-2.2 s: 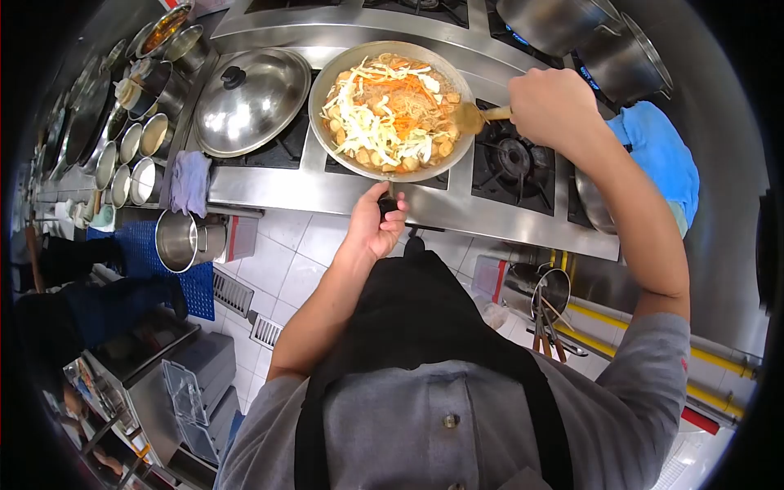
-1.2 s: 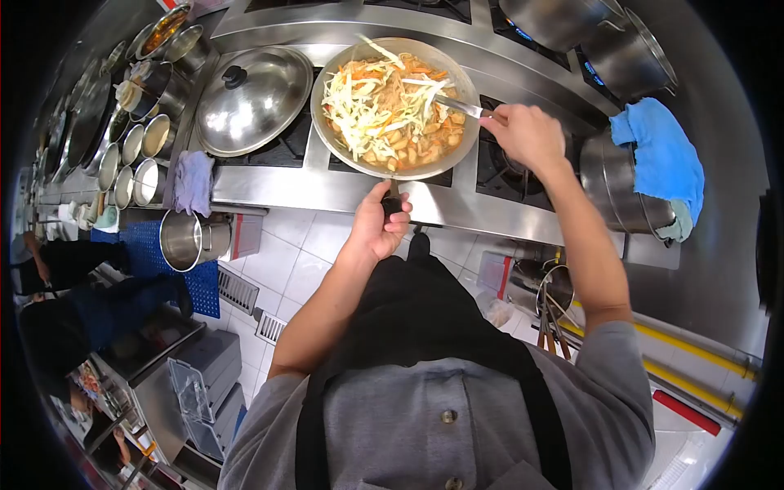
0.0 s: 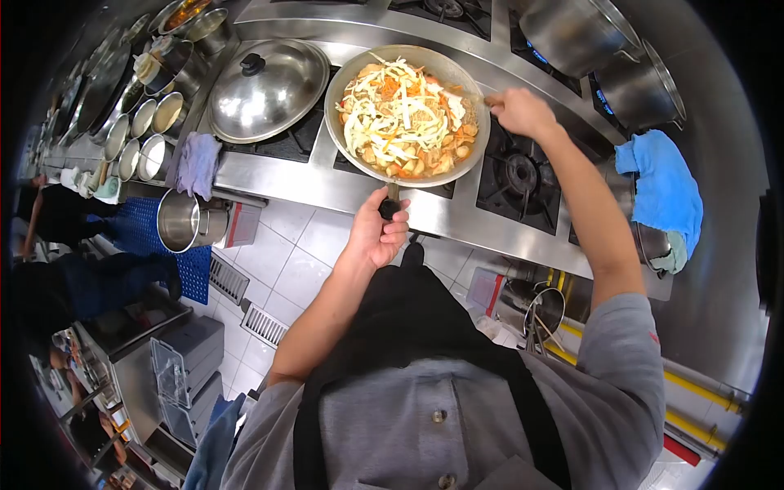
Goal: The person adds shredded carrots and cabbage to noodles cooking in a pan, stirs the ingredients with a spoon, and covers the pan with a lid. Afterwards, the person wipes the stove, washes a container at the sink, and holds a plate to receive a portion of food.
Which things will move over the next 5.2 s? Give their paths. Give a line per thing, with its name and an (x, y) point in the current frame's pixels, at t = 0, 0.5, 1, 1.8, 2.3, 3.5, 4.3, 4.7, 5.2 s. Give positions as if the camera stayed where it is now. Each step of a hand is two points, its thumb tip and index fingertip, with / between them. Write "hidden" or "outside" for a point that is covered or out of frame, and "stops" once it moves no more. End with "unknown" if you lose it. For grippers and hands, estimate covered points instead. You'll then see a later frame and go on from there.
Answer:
frying pan of noodles and vegetables: (408, 116) (408, 116) (407, 116) (406, 115) (407, 115) (408, 144) stops
domed steel lid with black knob: (268, 91) (268, 91) (268, 91) (268, 91) (268, 91) (264, 90) (260, 58) (325, 43) (393, 91)
long steel spoon with wooden handle: (473, 97) (452, 145) (446, 118) (453, 132) (472, 129) (419, 103) (449, 125) (466, 159) (526, 171)
left hand: (383, 187)/(406, 203) (384, 188)/(406, 204) (385, 189)/(404, 204) (385, 188)/(402, 204) (385, 189)/(404, 205) (283, 66)/(261, 53) (238, 18)/(233, 12) outside (389, 43)/(380, 24)
right hand: (502, 110)/(491, 102) (521, 173)/(506, 152) (493, 156)/(481, 129) (474, 145)/(485, 150) (496, 148)/(506, 153) (466, 121)/(455, 103) (511, 173)/(502, 143) (511, 188)/(505, 173) (552, 224)/(553, 202)

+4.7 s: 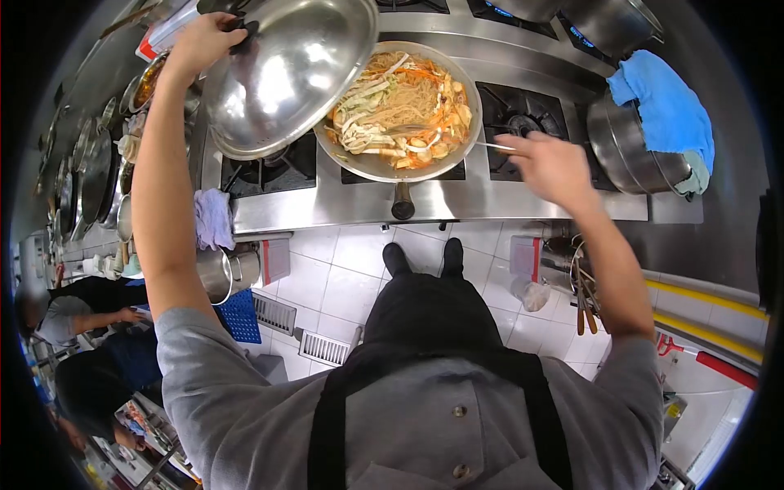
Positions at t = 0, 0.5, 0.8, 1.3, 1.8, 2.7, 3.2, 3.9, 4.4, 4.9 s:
domed steel lid with black knob: (289, 71) (370, 95) (406, 110) (399, 115) stops
long steel spoon with wooden handle: (463, 140) (527, 132) (574, 135) (577, 160) (550, 270) (534, 275) (534, 274) (533, 273) (538, 277) (549, 229)
left hand: (240, 32)/(232, 21) (349, 51)/(333, 35) (398, 74)/(383, 62) (295, 122)/(275, 124) (386, 213)/(378, 218) (391, 216)/(378, 217) (390, 213)/(378, 215) (392, 216)/(376, 218) (426, 195)/(391, 202) (430, 193)/(406, 190)
right hand: (516, 155)/(506, 141) (568, 179)/(563, 156) (589, 193)/(593, 176) (587, 211)/(580, 211) (571, 308)/(573, 316) (552, 316)/(553, 323) (553, 313)/(554, 321) (553, 310)/(554, 319) (564, 308)/(569, 316) (570, 271)/(571, 279)

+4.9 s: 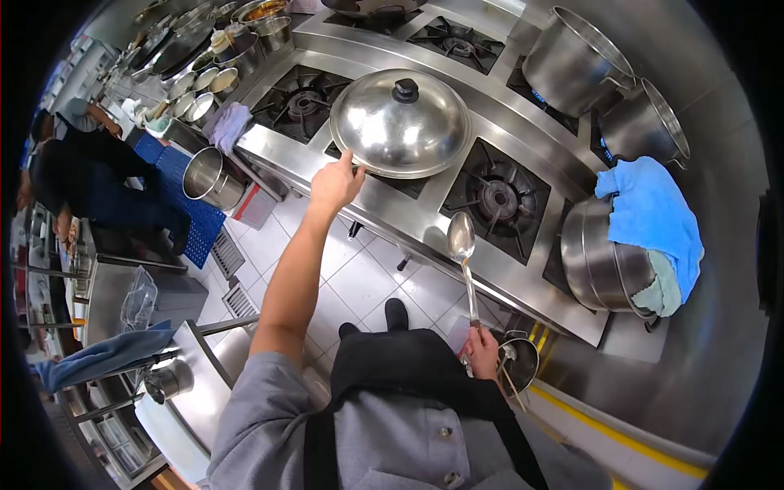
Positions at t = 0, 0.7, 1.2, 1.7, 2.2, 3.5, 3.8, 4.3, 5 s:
long steel spoon with wooden handle: (468, 277) (539, 196) (508, 278) (506, 305) (527, 285) (477, 338) (513, 347) (535, 346) (500, 294)
purple cleaning cloth: (230, 126) (230, 126) (248, 103) (363, 69) (294, 57) (263, 58) (265, 89) (354, 186) (256, 208)
left hand: (363, 167)/(349, 158) (240, 131)/(232, 126) (243, 107)/(242, 105) (351, 74)/(363, 69) (303, 55)/(298, 51) (257, 68)/(264, 56) (254, 103)/(264, 89) (358, 201)/(366, 180) (251, 222)/(255, 211)
right hand: (471, 329)/(469, 339) (508, 252)/(500, 257) (466, 301)/(449, 308) (460, 315)/(447, 326) (484, 299)/(475, 306) (437, 356)/(429, 358) (467, 374)/(463, 373) (500, 378)/(488, 383) (476, 335)/(466, 343)

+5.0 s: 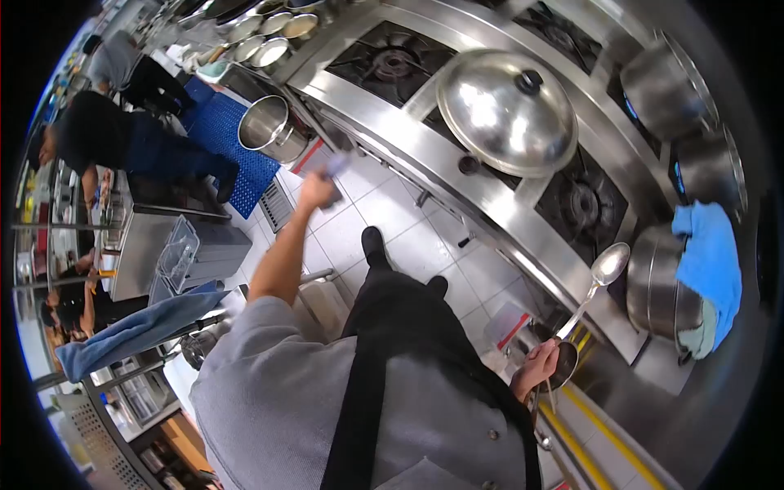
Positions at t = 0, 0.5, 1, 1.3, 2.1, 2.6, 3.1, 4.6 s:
domed steel lid with black knob: (507, 111) (507, 111) (507, 111) (507, 111) (507, 111) (509, 111) (498, 62) (403, 46)
long steel spoon with wooden handle: (582, 306) (378, 89) (289, 72) (267, 69) (639, 143) (655, 202) (645, 198) (537, 88)
purple cleaning cloth: (333, 169) (315, 73) stops
left hand: (329, 186)/(333, 173) (322, 92)/(313, 75) (280, 254)/(285, 252) (271, 209)/(272, 203) (475, 49)/(472, 32) (539, 94)/(536, 79) (509, 24)/(504, 9) (413, 12)/(404, 19)
right hand: (553, 341)/(542, 347) (358, 158)/(359, 164) (285, 104)/(288, 110) (270, 108)/(277, 116) (622, 204)/(605, 204) (633, 249)/(621, 249) (621, 244)/(607, 241) (551, 121)/(556, 117)

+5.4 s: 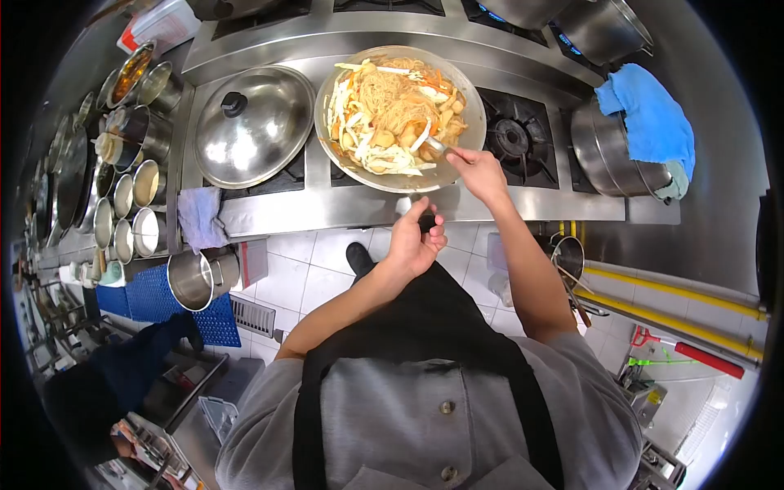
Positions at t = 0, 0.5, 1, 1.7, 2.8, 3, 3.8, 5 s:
long steel spoon with wooden handle: (436, 145) (461, 122) (473, 101) (461, 83) (447, 145) (456, 113) (455, 138) (403, 158)
right hand: (449, 158)/(451, 153) (490, 144)/(489, 134) (531, 103)/(522, 91) (515, 71)/(496, 64) (513, 161)/(488, 146) (514, 138)/(492, 121) (521, 177)/(508, 147) (456, 187)/(447, 168)

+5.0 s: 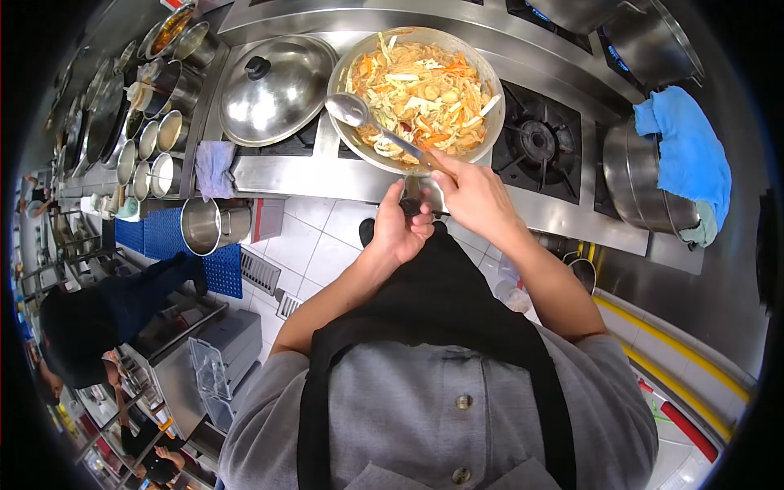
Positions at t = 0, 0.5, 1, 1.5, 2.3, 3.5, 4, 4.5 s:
domed steel lid with black knob: (277, 91) (277, 91) (277, 91) (277, 91) (265, 81) (449, 108) (546, 233) hidden
long steel spoon with wooden handle: (392, 136) (444, 141) (488, 120) (490, 131) (486, 128) (550, 139) (546, 161) (546, 161)
left hand: (400, 181)/(425, 192) (403, 181)/(428, 192) (399, 184)/(430, 195) (386, 191)/(359, 182) (244, 52)/(236, 43) (439, 74)/(430, 51) (510, 312)/(524, 308) (552, 403)/(557, 399)
right hand: (442, 174)/(439, 153) (497, 181)/(487, 161) (525, 172)/(519, 150) (515, 160)/(517, 152) (508, 174)/(522, 173) (542, 176)/(546, 178) (511, 257)/(515, 255) outside

